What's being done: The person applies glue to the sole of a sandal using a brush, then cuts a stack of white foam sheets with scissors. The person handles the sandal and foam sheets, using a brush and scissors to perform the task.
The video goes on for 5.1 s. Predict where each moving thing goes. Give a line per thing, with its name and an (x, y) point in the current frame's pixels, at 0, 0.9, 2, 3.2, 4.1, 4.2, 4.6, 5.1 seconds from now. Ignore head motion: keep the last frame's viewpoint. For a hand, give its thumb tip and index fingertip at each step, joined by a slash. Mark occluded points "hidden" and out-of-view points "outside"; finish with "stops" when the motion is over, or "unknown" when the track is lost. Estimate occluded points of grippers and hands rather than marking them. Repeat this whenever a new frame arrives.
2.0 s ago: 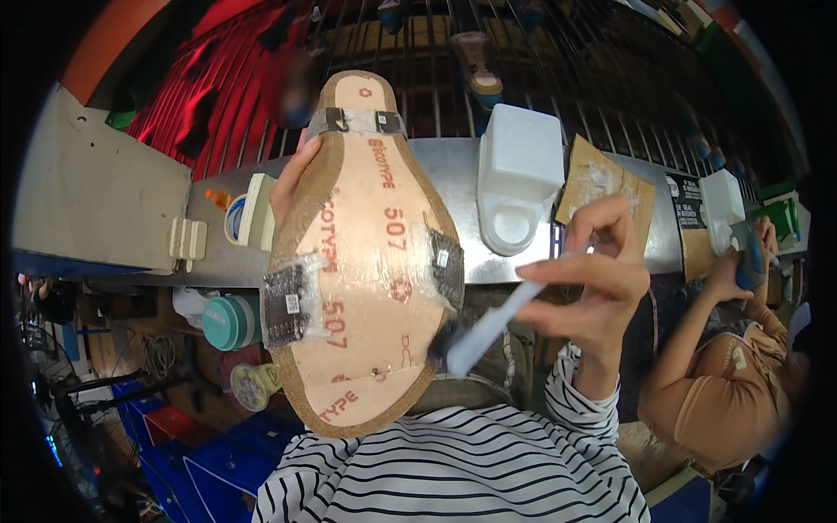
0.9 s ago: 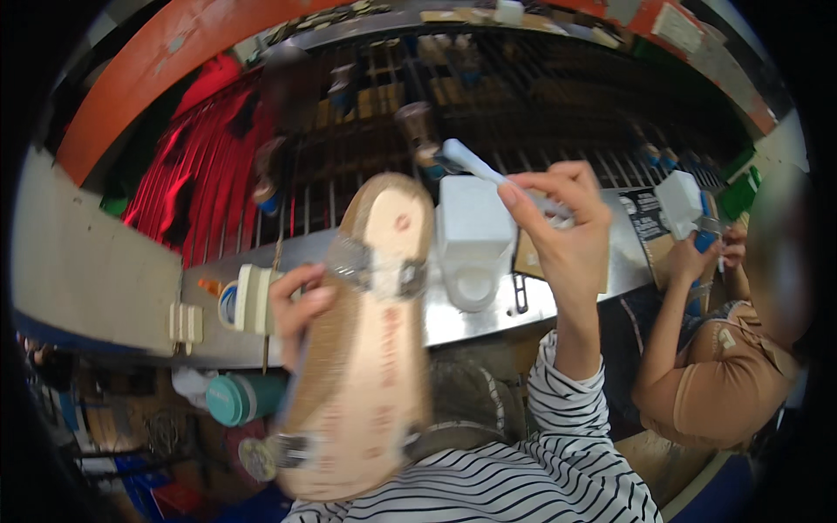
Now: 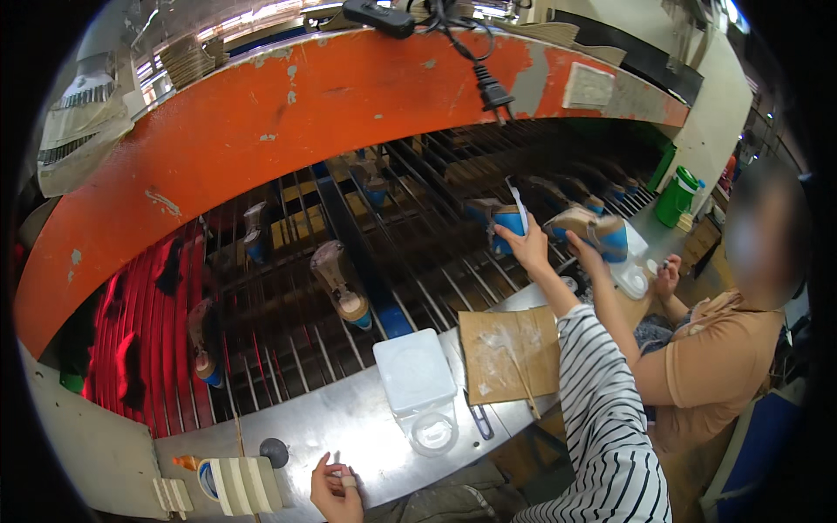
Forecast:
sandal on a blue shoe last: (498, 222) (465, 263) stops
white-handled glue brush: (519, 207) (491, 380) (449, 460) stops
stack of cream-white foam sheets: (245, 485) (245, 485) (249, 481) (312, 520) outside stops
purple-handled snip scissors: (480, 418) (480, 418) (493, 407) outside outside stops
left hand: (349, 468)/(328, 451) (362, 469)/(353, 456) (277, 501)/(216, 503) outside/(263, 507) outside outside outside outside
right hand: (498, 227)/(518, 216) (523, 391)/(506, 377) (492, 420)/(504, 406) outside/(389, 515) outside outside outside outside

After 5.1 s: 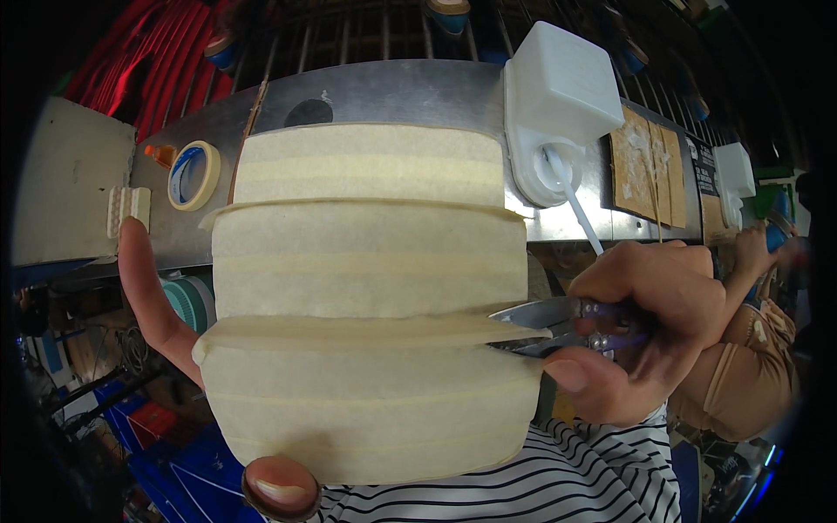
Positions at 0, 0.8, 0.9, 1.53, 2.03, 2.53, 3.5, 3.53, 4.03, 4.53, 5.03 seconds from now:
stack of cream-white foam sheets: (370, 295) (380, 288) (379, 288) (377, 290) (367, 282) (358, 250) (437, 268) (442, 267) (345, 255) (407, 256) (345, 272)
purple-handled snip scissors: (575, 327) (586, 318) (586, 317) (589, 329) (632, 320) (630, 321) (618, 366) (620, 368) (742, 301) (640, 326) (690, 260)
left hand: (207, 434)/(141, 249) (197, 445)/(147, 253) (198, 447)/(150, 253) (214, 470)/(177, 245) (206, 466)/(186, 231) (297, 414)/(223, 217) (303, 349)/(309, 209) (305, 338)/(318, 206) (230, 465)/(205, 222) (338, 444)/(260, 209) (181, 453)/(199, 223)
right hand: (516, 415)/(579, 307) (537, 419)/(600, 294) (539, 418)/(603, 292) (527, 415)/(597, 304) (620, 387)/(624, 270) (525, 302)/(531, 234) (545, 347)/(514, 246) (537, 344)/(516, 245) (599, 321)/(666, 223) (557, 296)/(565, 244) (670, 341)/(644, 201)

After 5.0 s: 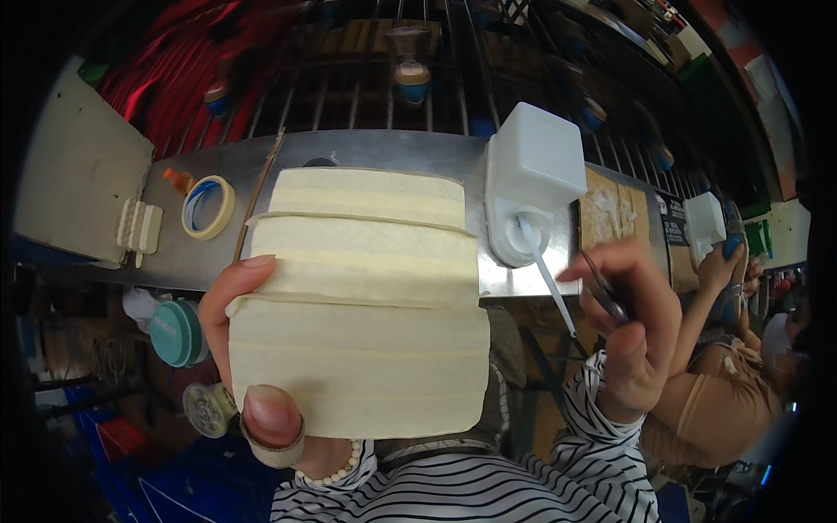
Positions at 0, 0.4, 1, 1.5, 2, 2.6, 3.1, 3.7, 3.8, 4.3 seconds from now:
stack of cream-white foam sheets: (362, 298) (359, 305) (411, 315) (421, 318) (421, 321) (427, 319) (438, 319) (386, 314) (386, 316) (448, 333)
purple-handled snip scissors: (605, 293) (574, 345) (553, 351) (549, 359) (557, 359) (557, 355) (550, 360) (566, 346) (565, 347) (554, 366)
left hand: (240, 401)/(242, 251) (240, 453)/(212, 268) (331, 508)/(249, 284) (372, 483)/(266, 276) outside/(256, 304) (398, 517)/(274, 289) (373, 489)/(301, 284) (337, 479)/(238, 283) (349, 485)/(236, 287) outside/(286, 302)
right hand: (586, 346)/(575, 255) (527, 377)/(564, 335) (509, 409)/(559, 333) (505, 410)/(557, 340) (501, 421)/(562, 326) (502, 418)/(557, 334) (502, 413)/(560, 340) (527, 379)/(582, 344) (523, 387)/(582, 340) (490, 417)/(567, 347)

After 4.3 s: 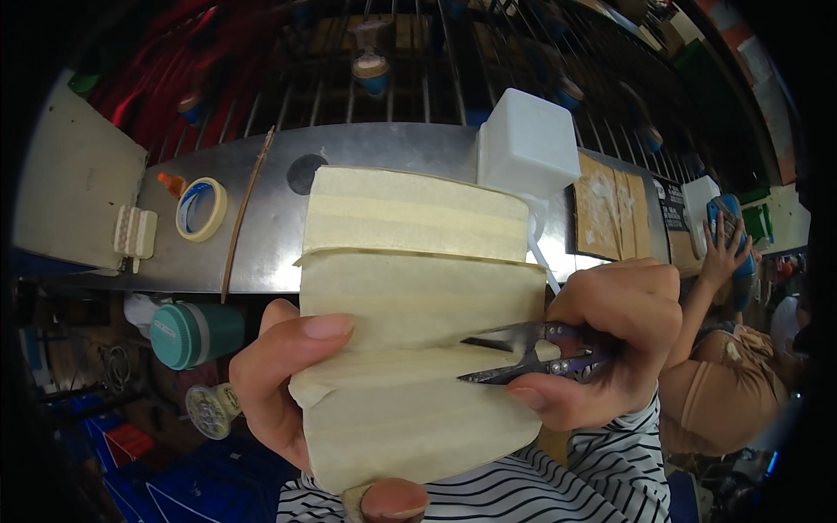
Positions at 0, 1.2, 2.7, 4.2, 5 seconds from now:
stack of cream-white foam sheets: (421, 320) (423, 322) (466, 309) (393, 235) (348, 230)
purple-handled snip scissors: (543, 354) (551, 351) (570, 341) (622, 314) (549, 392)
left hand: outside/(264, 295) (412, 503)/(300, 302) (438, 480)/(298, 283) (443, 353)/(290, 266) (378, 366)/(245, 269)
right hand: (476, 409)/(557, 334) (495, 422)/(558, 319) (526, 393)/(560, 304) (509, 315)/(545, 242) (473, 403)/(466, 325)

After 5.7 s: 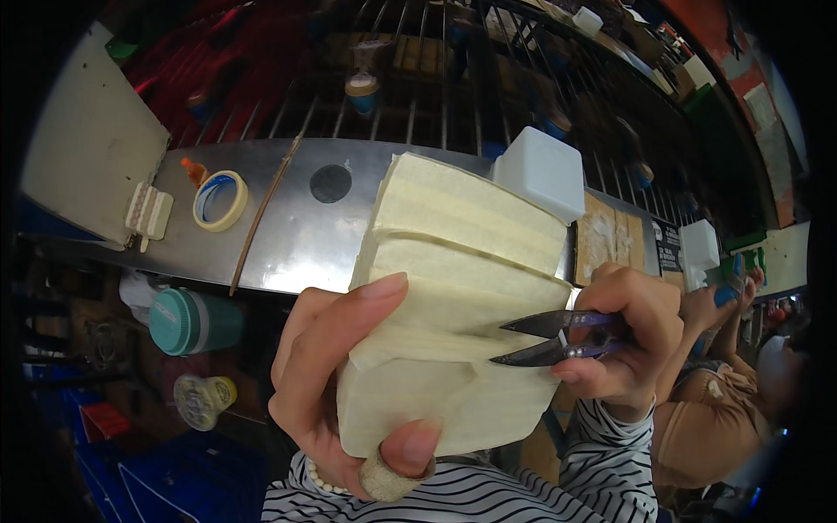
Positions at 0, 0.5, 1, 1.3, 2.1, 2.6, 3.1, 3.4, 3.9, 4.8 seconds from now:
stack of cream-white foam sheets: (455, 306) (466, 308) (469, 320) (465, 321) (465, 316) (456, 309) (467, 311) stops
purple-handled snip scissors: (565, 336) (551, 351) (550, 363) (551, 364) (554, 357) (546, 353) (552, 351) (552, 356) (552, 353) (546, 352)
left hand: (431, 440)/(353, 271) (471, 446)/(389, 285) (464, 449)/(350, 287) (458, 438)/(354, 281) (485, 494)/(384, 290) (489, 493)/(381, 288) (500, 483)/(382, 287) (507, 488)/(394, 293) (513, 465)/(394, 291) (507, 467)/(393, 290)
right hand: (525, 373)/(566, 317) (520, 388)/(557, 334) (516, 389)/(556, 346) (514, 387)/(556, 348) (516, 382)/(555, 341) (512, 373)/(549, 336) (518, 372)/(553, 332) stops

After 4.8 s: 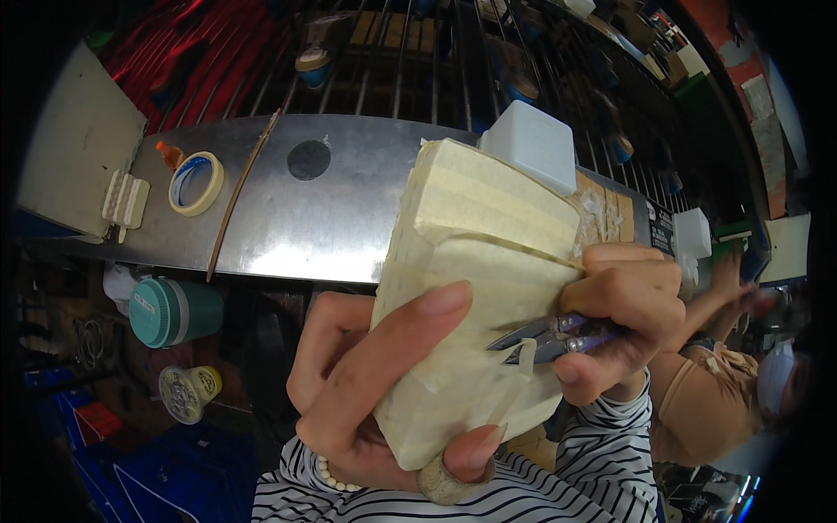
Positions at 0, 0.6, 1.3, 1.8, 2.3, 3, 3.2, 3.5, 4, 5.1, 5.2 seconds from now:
stack of cream-white foam sheets: (477, 297) (489, 284) (523, 258) (530, 268) (538, 262) (534, 261) (530, 263) (537, 260) (537, 258) (530, 244) (452, 218)
purple-handled snip scissors: (555, 337) (543, 326) (567, 352) (567, 363) (574, 363) (567, 358) (568, 355) (572, 354) (571, 354) (552, 339) (516, 310)
left hand: (522, 468)/(386, 270) (510, 413)/(407, 261) (490, 405)/(369, 230) (490, 421)/(374, 238) (493, 433)/(370, 241) (502, 417)/(387, 237) (500, 412)/(399, 237) (511, 412)/(406, 236) (510, 407)/(409, 235) (471, 395)/(371, 240) (361, 329)/(313, 221)
right hand: (521, 359)/(561, 312) (515, 347)/(563, 304) (531, 357)/(598, 300) (529, 401)/(606, 306) (531, 397)/(612, 311) (524, 392)/(605, 308) (527, 397)/(602, 307) (529, 393)/(605, 309) (529, 390)/(604, 311) (532, 375)/(602, 289) (524, 337)/(589, 280)

